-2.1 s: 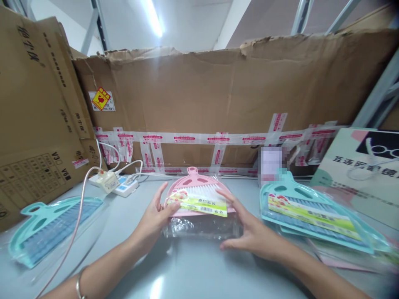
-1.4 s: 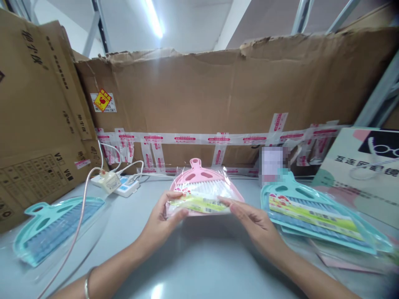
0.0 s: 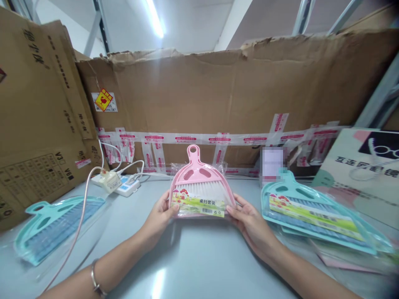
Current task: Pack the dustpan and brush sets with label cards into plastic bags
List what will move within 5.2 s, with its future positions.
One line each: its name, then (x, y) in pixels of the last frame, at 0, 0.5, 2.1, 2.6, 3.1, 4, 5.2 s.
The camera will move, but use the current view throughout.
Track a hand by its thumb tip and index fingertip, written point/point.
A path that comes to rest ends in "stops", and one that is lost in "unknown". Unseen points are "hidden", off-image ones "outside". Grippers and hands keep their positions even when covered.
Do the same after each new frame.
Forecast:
small pink dustpan: (198, 183) (197, 185) (190, 241) (209, 200) (206, 194) (193, 212) (156, 194)
small pink brush: (198, 184) (198, 186) (195, 235) (213, 196) (210, 191) (198, 208) (193, 209)
green label card: (199, 205) (200, 207) (206, 238) (224, 198) (223, 193) hidden (250, 240)
clear plastic bag: (201, 193) (201, 195) (180, 229) (128, 216) (50, 197) stops
left hand: (184, 203)/(184, 188) (182, 205)/(182, 192) (177, 208)/(181, 207) unknown
right hand: (225, 204)/(223, 192) (226, 205)/(224, 193) (220, 211)/(213, 204) (238, 195)/(239, 188) (236, 199)/(234, 188) (195, 208)/(189, 203) (357, 215)/(367, 217)

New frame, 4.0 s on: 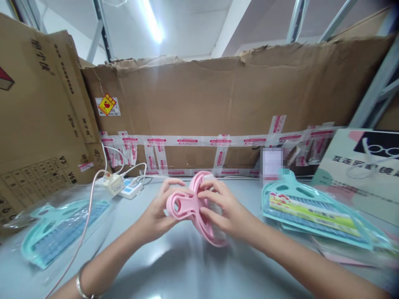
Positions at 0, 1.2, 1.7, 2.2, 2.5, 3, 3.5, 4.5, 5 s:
small pink dustpan: (198, 212) (162, 195) stops
teal dustpan: (302, 203) (302, 203) (301, 203) (288, 221) (266, 224) (226, 202) (196, 194) (206, 197) (206, 195)
teal brush: (305, 204) (305, 204) (304, 203) (291, 221) (269, 223) (229, 202) (197, 194) (211, 196) (211, 192)
green label card: (312, 213) (312, 213) (309, 213) (295, 235) (276, 239) (239, 218) (201, 207) (225, 200) (223, 197)
clear plastic bag: (314, 221) (314, 221) (312, 221) (299, 244) (280, 250) (243, 233) (203, 216) (128, 153) (102, 161)
left hand: (193, 217)/(195, 197) (181, 230)/(194, 221) (198, 236)/(203, 214) (193, 226)/(203, 210) (196, 228)/(205, 214) (190, 204)/(186, 181) (179, 193)/(172, 194) (118, 160)/(117, 168) (165, 184)/(156, 171)
right hand: (201, 208)/(194, 203) (355, 211)/(365, 214) (342, 207)/(346, 209) (324, 195)/(330, 196) (278, 215)/(297, 223) (249, 187)/(255, 198) (239, 186)/(238, 187) (231, 192)/(234, 186) (231, 192)/(234, 185)

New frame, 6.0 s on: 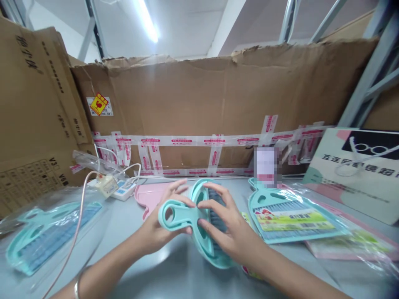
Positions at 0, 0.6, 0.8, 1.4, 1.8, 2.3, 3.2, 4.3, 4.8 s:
teal dustpan: (203, 223) (161, 188) (164, 187) (171, 186) stops
teal brush: (211, 219) (196, 201) (199, 206) stops
teal dustpan: (284, 209) (284, 209) (283, 211) (278, 203) (247, 207) (193, 201) (169, 176) (199, 206) (202, 202)
teal brush: (286, 208) (286, 208) (287, 211) (280, 202) (248, 204) (194, 200) (171, 176) (202, 202) (206, 199)
green label card: (294, 221) (294, 221) (293, 221) (288, 215) (255, 217) (247, 247) stops
clear plastic bag: (299, 216) (299, 216) (300, 214) (291, 223) (257, 233) (198, 221) (184, 185) (166, 161) (102, 174)
left hand: (190, 225)/(190, 205) (145, 201)/(157, 197) (142, 208)/(160, 195) (149, 183)/(155, 178) (173, 192)/(178, 183) (173, 193)/(172, 184) (153, 181)/(150, 174) (133, 171)/(138, 177) (156, 192)/(156, 184)
right hand: (204, 217)/(199, 208) (214, 203)/(197, 197) (248, 185)/(238, 181) (280, 178)/(279, 182) (243, 172)/(243, 177) (232, 179)/(239, 165) unknown

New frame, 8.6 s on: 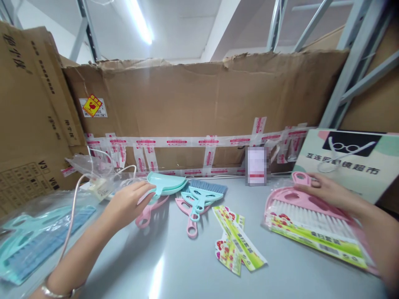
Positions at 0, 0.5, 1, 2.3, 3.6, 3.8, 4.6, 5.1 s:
large pink dustpan and brush set: (312, 218) (315, 193) (227, 211) (193, 209) (194, 225) (190, 215) (189, 224) (186, 225)
long green label card: (315, 239) (296, 232) stops
clear plastic bag: (318, 228) (311, 197) (226, 217) (129, 178) (121, 178) stops
left hand: (153, 194)/(156, 191) (152, 193)/(156, 188) (176, 206)/(174, 182) (116, 167)/(113, 169) (173, 208)/(179, 196) (166, 199)/(173, 188) (169, 201)/(173, 182) (169, 197)/(171, 181)
right hand: (291, 181)/(295, 177) (315, 168)/(353, 164) (218, 168)/(220, 161) (216, 186)/(213, 184) (204, 199)/(212, 198) (211, 192)/(214, 198) (200, 203)/(199, 203) (200, 203)/(197, 204)

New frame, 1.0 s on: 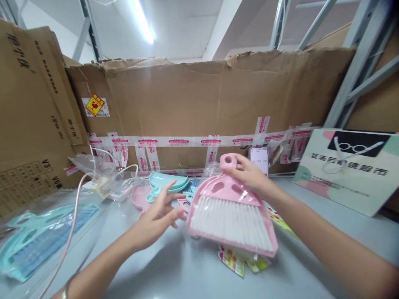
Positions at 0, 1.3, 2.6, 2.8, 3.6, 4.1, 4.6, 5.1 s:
large pink dustpan and brush set: (231, 212) (196, 209) (198, 226) (194, 215) (192, 224) (190, 225) (189, 235) (188, 243)
clear plastic bag: (229, 218) (132, 177) (124, 178) stops
left hand: (179, 206)/(177, 182) (119, 166)/(116, 168) (176, 208)/(182, 196) (169, 199)/(175, 187) (172, 201)/(175, 182) (172, 196)/(173, 181) (175, 197)/(175, 188) (182, 199)/(182, 202)
right hand: (221, 168)/(223, 161) (220, 186)/(216, 184) (207, 199)/(215, 198) (215, 192)/(218, 198) (203, 203)/(202, 203) (203, 203)/(200, 204) (204, 205)/(213, 209) (196, 212)/(186, 210)

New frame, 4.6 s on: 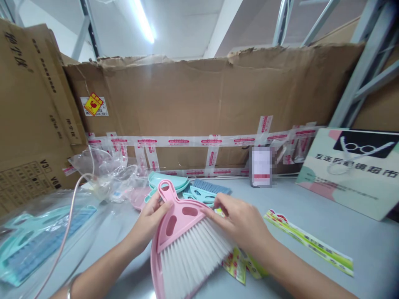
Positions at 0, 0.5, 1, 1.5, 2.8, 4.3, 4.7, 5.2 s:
large pink dustpan and brush set: (187, 241) (187, 249) (184, 252) (187, 243) (197, 257) (188, 228) (190, 225) (189, 216)
long green label card: (309, 241) (309, 241) (309, 241) (309, 241) (309, 241) (212, 229) (205, 223) (199, 226)
left hand: (174, 199)/(174, 190) (181, 201)/(181, 205) (179, 201)/(181, 209) (180, 207)/(180, 218) (191, 222)/(186, 235) (178, 201)/(176, 197) (176, 201)/(177, 201) (170, 196)/(171, 194)
right hand: (203, 208)/(214, 212) (195, 215)/(185, 213) (193, 220)/(183, 213) (199, 211)/(187, 205) (194, 212)/(189, 216) (212, 210)/(203, 221) (195, 228)/(196, 231) (212, 209)/(241, 179)

